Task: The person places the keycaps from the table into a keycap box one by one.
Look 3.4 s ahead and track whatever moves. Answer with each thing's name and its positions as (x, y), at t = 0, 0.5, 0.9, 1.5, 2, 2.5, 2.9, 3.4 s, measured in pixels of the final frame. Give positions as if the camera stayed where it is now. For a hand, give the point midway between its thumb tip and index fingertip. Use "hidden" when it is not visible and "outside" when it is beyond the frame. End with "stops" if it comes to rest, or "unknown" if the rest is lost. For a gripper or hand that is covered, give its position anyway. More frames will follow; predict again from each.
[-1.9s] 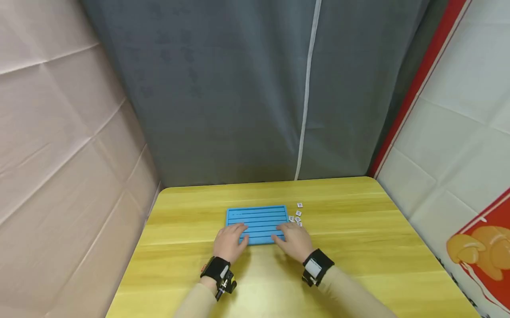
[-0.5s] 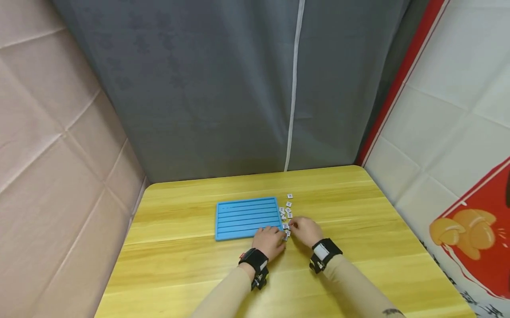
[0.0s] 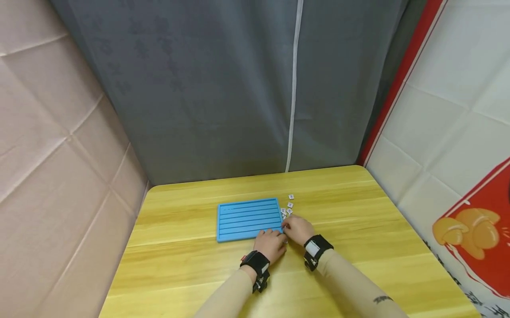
small white keycap: (285, 239) (285, 239) (285, 239) (284, 241) (284, 241) (284, 237) (281, 224) (282, 223)
left hand: (286, 245) (280, 243) (227, 239) (221, 242) (219, 244) stops
right hand: (283, 230) (285, 232) (284, 243) (285, 245) (282, 246) (281, 241) (278, 226) (281, 226)

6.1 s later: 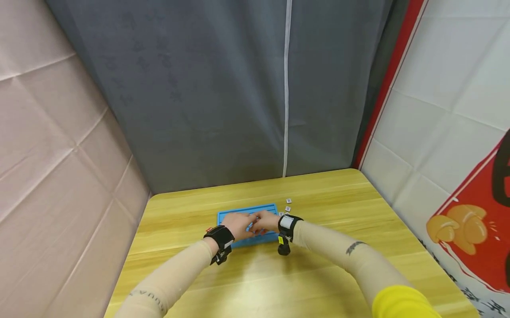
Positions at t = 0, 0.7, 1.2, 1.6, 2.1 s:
small white keycap: (251, 226) (247, 230) (246, 228) (247, 228) (233, 223)
left hand: (256, 227) (251, 230) (250, 232) (250, 232) (233, 225)
right hand: (247, 229) (247, 230) (249, 233) (250, 233) (264, 232)

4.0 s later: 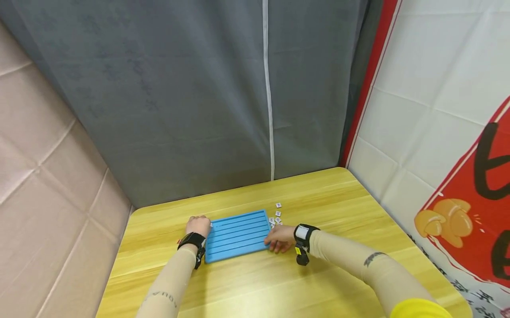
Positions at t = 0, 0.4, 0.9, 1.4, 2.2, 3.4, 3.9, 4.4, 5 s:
small white keycap: hidden hidden (278, 243) (278, 243) hidden hidden (260, 232) (249, 235) (243, 234)
left hand: (207, 228) (225, 230) (230, 259) (227, 263) (226, 262) (230, 247) (242, 240) stops
right hand: (265, 247) (267, 243) (276, 239) (282, 242) (280, 247) (272, 243) (258, 239) (248, 240) (243, 240)

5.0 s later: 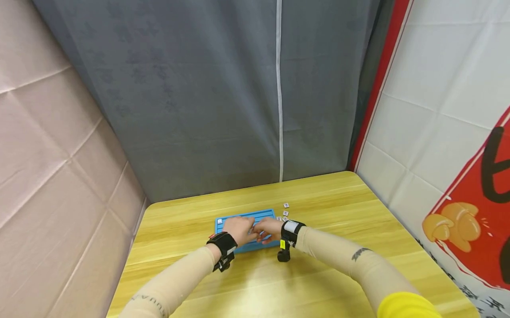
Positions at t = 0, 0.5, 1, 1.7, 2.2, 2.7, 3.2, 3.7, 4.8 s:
small white keycap: (252, 230) (250, 230) (248, 230) (237, 226) (226, 221) (225, 219) (225, 218) (225, 218) hidden
left hand: (253, 234) (253, 233) (254, 234) (237, 230) (226, 224) (224, 222) (223, 221) (224, 220) (232, 226)
right hand: (252, 235) (252, 234) (252, 233) (282, 243) (280, 245) stops

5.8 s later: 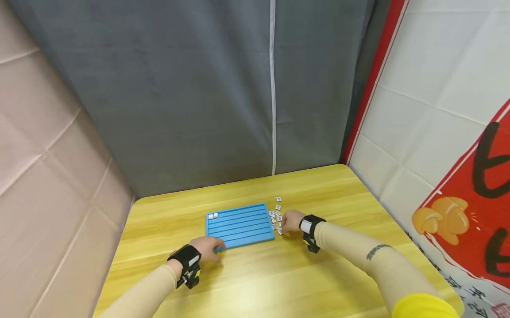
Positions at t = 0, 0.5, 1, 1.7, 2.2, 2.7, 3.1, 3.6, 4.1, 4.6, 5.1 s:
small white keycap: (280, 231) (277, 228) (278, 228) (275, 223) (269, 226) (260, 226) (253, 226) (250, 227) (248, 228) (229, 218) (224, 214)
left hand: (222, 257) (222, 258) (225, 257) (224, 256) (226, 250) (240, 235) (252, 231) (251, 229) (247, 230) (230, 220) (223, 217)
right hand: (283, 234) (279, 237) (282, 237) (277, 229) (268, 229) (258, 226) (251, 227) (248, 227) (250, 228) (267, 230) (275, 238)

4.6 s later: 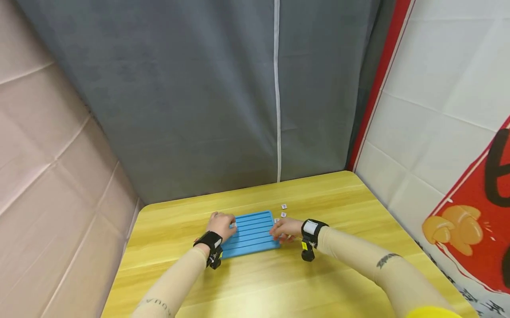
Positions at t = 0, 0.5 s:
right hand: (271, 237) (279, 245)

